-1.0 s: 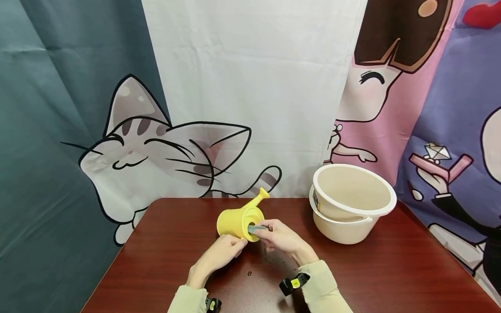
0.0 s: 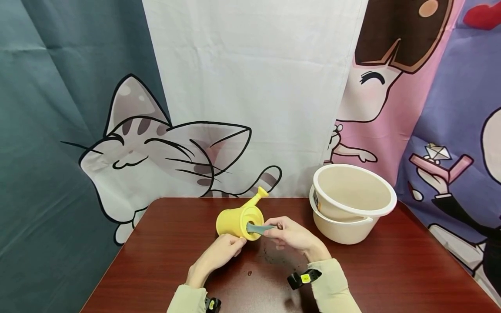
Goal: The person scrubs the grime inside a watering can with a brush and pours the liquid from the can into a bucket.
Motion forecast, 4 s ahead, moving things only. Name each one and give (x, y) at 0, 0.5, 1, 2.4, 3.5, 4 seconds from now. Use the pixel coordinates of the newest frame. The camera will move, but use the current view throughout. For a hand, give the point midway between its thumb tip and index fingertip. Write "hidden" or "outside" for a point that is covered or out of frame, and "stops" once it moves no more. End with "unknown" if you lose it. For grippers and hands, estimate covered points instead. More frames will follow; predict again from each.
right hand: (262, 236) (258, 236) (254, 230) (255, 230) (254, 237) (255, 233)

